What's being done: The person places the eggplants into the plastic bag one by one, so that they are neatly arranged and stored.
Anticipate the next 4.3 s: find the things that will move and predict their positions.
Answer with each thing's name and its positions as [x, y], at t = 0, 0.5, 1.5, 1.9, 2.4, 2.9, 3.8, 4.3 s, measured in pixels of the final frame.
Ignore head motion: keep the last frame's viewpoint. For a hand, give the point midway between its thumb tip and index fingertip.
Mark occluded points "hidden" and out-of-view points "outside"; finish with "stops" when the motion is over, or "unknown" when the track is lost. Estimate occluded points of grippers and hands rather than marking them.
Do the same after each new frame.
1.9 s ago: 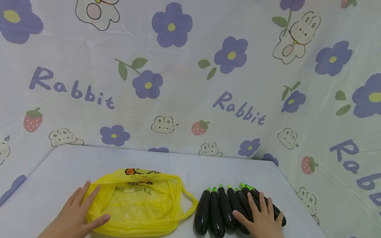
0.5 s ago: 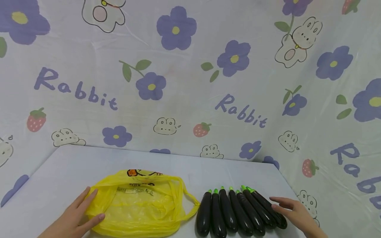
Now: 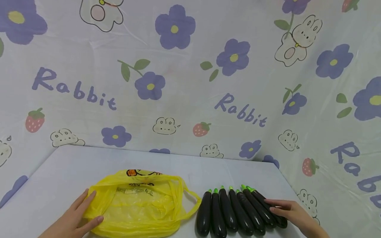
dark purple eggplant with green stem: [268, 206] [268, 206] [269, 205] [272, 203] [273, 200] [272, 199] [243, 203] [223, 204]
right hand: [263, 196] [262, 196] [263, 196] [265, 194] [266, 191] [268, 188] [242, 192] [225, 193]

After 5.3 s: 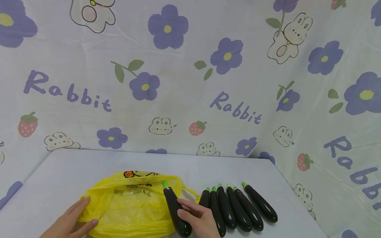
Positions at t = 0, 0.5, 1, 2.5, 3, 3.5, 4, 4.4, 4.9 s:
dark purple eggplant with green stem: [176, 210] [164, 211] [152, 209] [115, 205] [109, 204] stops
left hand: [107, 200] [108, 200] [108, 200] [109, 202] [109, 205] stops
right hand: [182, 195] [171, 196] [161, 195] [125, 194] [119, 196] stops

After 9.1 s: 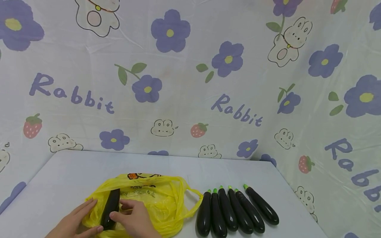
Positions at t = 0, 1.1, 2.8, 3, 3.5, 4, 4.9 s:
right hand: [125, 200] [156, 192] [215, 183] [221, 182] [235, 184] [255, 192] [270, 199]

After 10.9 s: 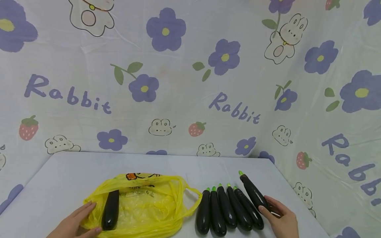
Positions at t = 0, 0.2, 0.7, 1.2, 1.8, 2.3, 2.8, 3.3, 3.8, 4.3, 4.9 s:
dark purple eggplant with green stem: [255, 193] [253, 192] [246, 191] [238, 192] [230, 192] [224, 193] [216, 194] [203, 198] [195, 199] [176, 201] [149, 207]
right hand: [258, 193] [256, 193] [250, 192] [243, 191] [237, 192] [231, 192] [225, 193] [213, 196] [205, 197] [189, 197] [166, 201]

